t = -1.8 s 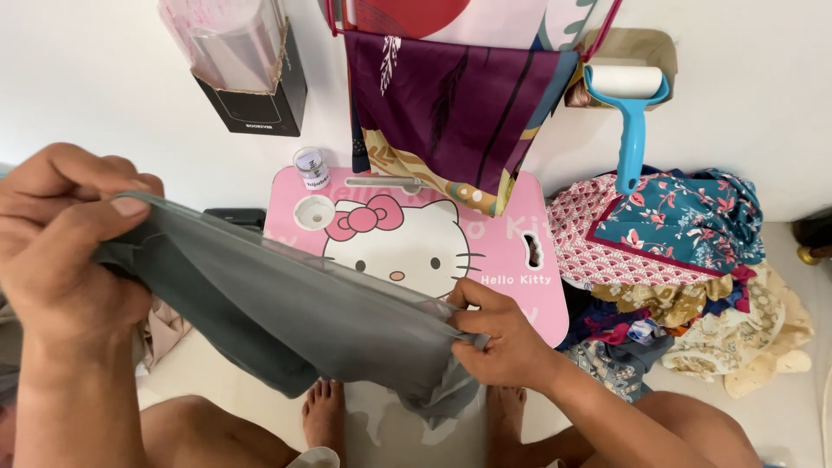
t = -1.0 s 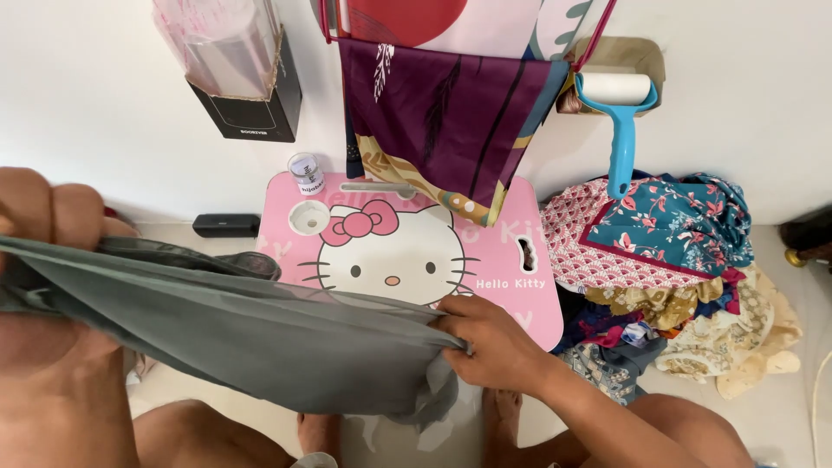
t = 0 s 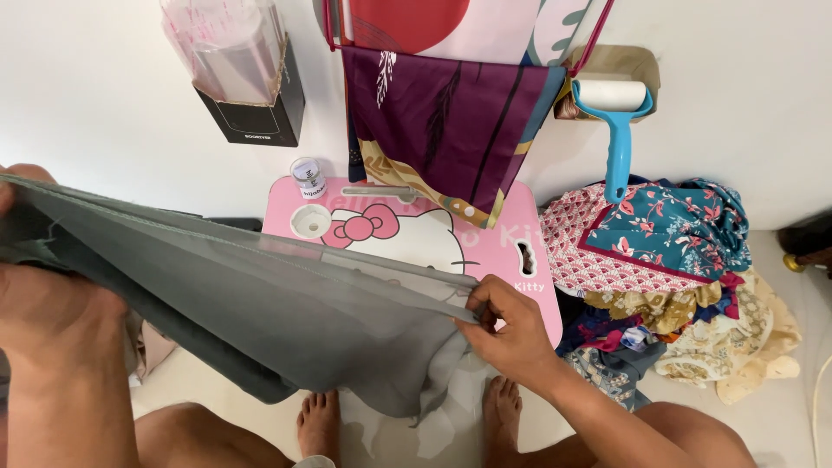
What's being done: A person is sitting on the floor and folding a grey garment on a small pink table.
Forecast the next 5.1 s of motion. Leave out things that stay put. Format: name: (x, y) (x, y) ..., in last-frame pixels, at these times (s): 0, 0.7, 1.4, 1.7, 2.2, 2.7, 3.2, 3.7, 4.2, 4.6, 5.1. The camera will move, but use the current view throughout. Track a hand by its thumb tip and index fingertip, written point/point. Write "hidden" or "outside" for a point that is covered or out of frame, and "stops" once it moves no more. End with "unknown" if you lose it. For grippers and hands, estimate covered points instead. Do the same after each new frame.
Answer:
grey sheer garment: (273, 306) (282, 300) (289, 299) (289, 300) (304, 298) (306, 297) (310, 300) stops
left hand: (4, 190)/(46, 234) (66, 190)/(62, 183) (77, 179)/(73, 179) (85, 177)/(81, 181) (133, 178)/(123, 178) (133, 171)/(125, 175) (136, 176)/(124, 177) (135, 178)/(131, 177) (135, 179)/(123, 175) (140, 179)/(128, 176) (145, 178)/(134, 177)
right hand: (459, 322)/(474, 314) (464, 306)/(473, 297) (462, 310)/(480, 297) (465, 321)/(450, 305) (464, 322)/(463, 304) (478, 296)/(475, 286) (485, 294)/(473, 280) (490, 289)/(497, 286) (486, 296)/(491, 294) (494, 288)/(500, 287) (484, 294)/(480, 290)

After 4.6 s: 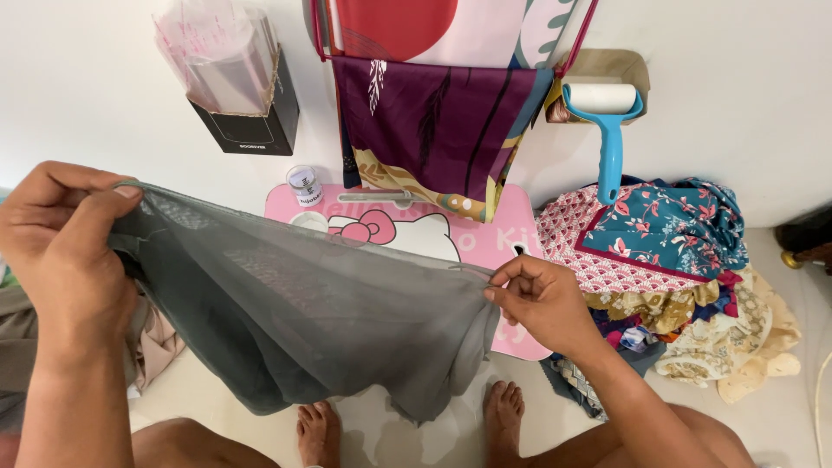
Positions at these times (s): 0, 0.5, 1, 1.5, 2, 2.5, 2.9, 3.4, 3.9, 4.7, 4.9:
grey sheer garment: (306, 306) (307, 306) (318, 302) (322, 303) (348, 318) (426, 347) (417, 340) (409, 342) (401, 340) (359, 318) (352, 316)
left hand: (131, 190)/(119, 187) (136, 189)/(125, 188) (147, 188)/(143, 186) (151, 188)/(145, 186) (195, 214)/(201, 216) (448, 297)/(449, 263) (424, 260)/(430, 252) (430, 271)/(434, 269) (415, 275)/(417, 269) (342, 228)/(346, 218) (344, 216)/(347, 213)
right hand: (487, 290)/(493, 290) (478, 297)/(474, 293) (489, 286)/(476, 277) (494, 282)/(498, 276) (500, 283)/(506, 275) (451, 282)/(456, 272) (446, 281)/(452, 266) (445, 276)/(441, 282) (462, 273)/(454, 266) (472, 294)/(475, 282) (452, 308)/(436, 304)

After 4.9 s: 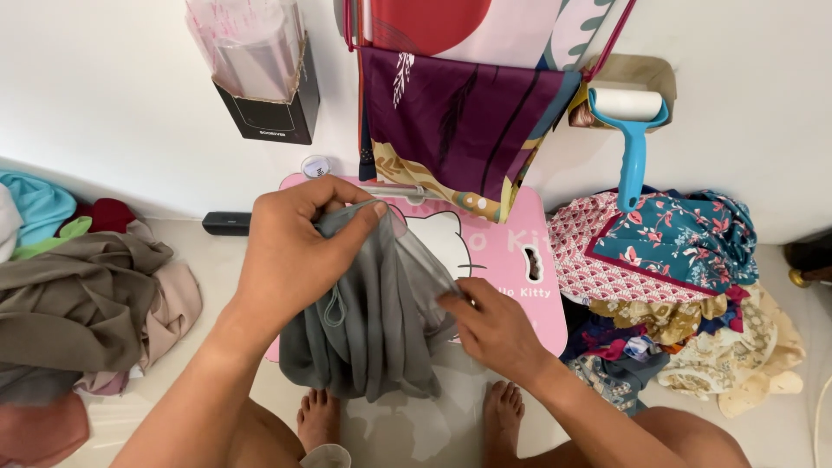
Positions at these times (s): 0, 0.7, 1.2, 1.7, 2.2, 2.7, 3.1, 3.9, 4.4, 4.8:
grey sheer garment: (367, 312) (356, 293) (346, 282) (344, 288) (372, 329) (395, 331) (384, 312) (376, 319) (380, 330) (365, 318)
left hand: (367, 211)/(370, 208) (322, 162)/(316, 172) (274, 143)/(268, 157) (316, 159)/(310, 171) (425, 231)/(423, 240) (441, 257)/(439, 259) (406, 228)/(405, 232) (404, 241)/(399, 242) (419, 263)/(411, 267) (386, 233)/(380, 238)
right hand: (464, 309)/(448, 304) (452, 307)/(457, 306) (462, 299)/(458, 289) (442, 368)/(424, 356) (423, 297)/(423, 279) (430, 288)/(442, 289) (423, 325)/(437, 330) (438, 305)/(418, 276) (424, 301)/(414, 291) (429, 307)/(421, 309)

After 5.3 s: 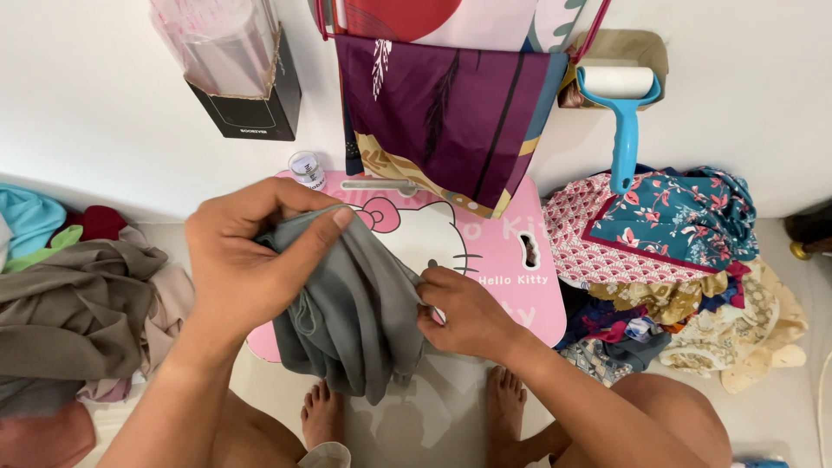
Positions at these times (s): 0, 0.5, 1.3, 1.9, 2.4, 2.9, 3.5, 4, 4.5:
grey sheer garment: (348, 308) (339, 303) (351, 303) (355, 310) (353, 304) (327, 288) (304, 290) (317, 292) (318, 291)
left hand: (343, 211)/(333, 219) (319, 197)/(308, 204) (348, 200)/(337, 208) (384, 213)/(379, 217) (368, 202)/(360, 212) (283, 170)/(277, 172) (167, 153)/(156, 164) (164, 150)/(154, 161) (156, 153)/(146, 163)
right hand: (429, 309)/(434, 314) (414, 315)/(431, 322) (402, 336)/(407, 328) (393, 333)/(420, 329) (402, 342)/(409, 343) (404, 359)/(431, 360) (436, 317)/(487, 314) (464, 303)/(487, 311) (475, 291)/(500, 301)

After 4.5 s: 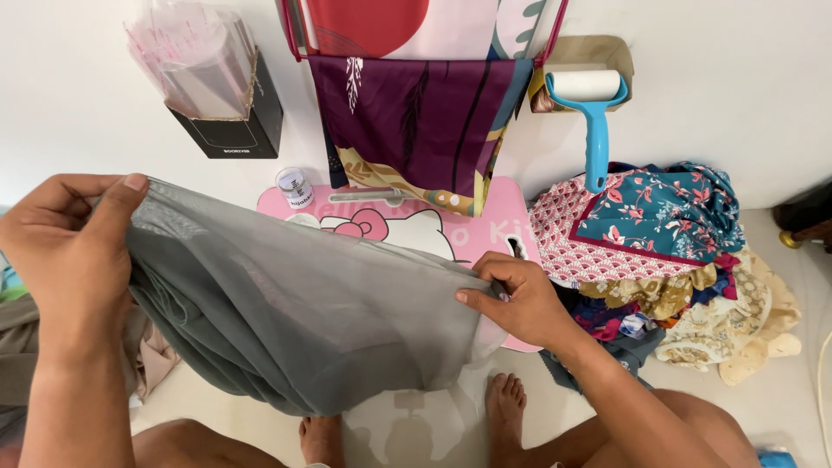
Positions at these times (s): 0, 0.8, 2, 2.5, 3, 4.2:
grey sheer garment: (302, 302) (297, 301) (297, 301) (307, 300) (333, 308) (374, 312)
left hand: (138, 176)/(128, 186) (126, 174)/(118, 188) (113, 172)/(104, 186) (124, 176)/(117, 186) (147, 224)/(146, 235) (320, 157)/(363, 187)
right hand: (458, 294)/(483, 303) (469, 288)/(511, 294) (498, 271)/(516, 270) (516, 255)/(528, 243) (600, 262)/(603, 262) (413, 240)/(413, 229)

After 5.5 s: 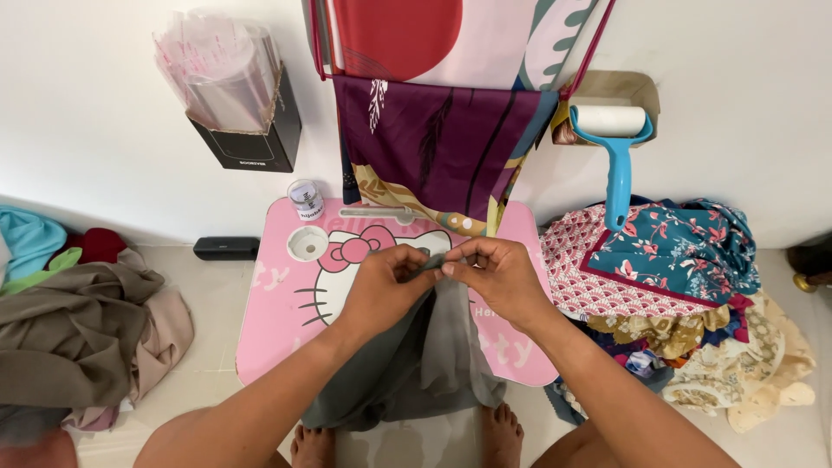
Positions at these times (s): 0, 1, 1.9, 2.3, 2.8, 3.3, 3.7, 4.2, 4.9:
grey sheer garment: (410, 351) (415, 352) (420, 352) (421, 353) (421, 353) (426, 368) (384, 326) (398, 332) (425, 364)
left hand: (440, 275)/(433, 270) (434, 274)/(425, 273) (440, 280)/(435, 274) (438, 279)/(438, 269) (438, 278)/(437, 270) (441, 300)/(449, 271) (450, 323)/(452, 273) (472, 354)/(454, 299) (451, 301)/(463, 259)
right hand: (440, 268)/(444, 256) (445, 266)/(453, 254) (447, 261)/(451, 255) (440, 270)/(448, 255) (446, 265)/(447, 255) (442, 264)/(453, 252) (450, 267)/(457, 257) (480, 254)/(489, 244) (527, 299)/(536, 255)

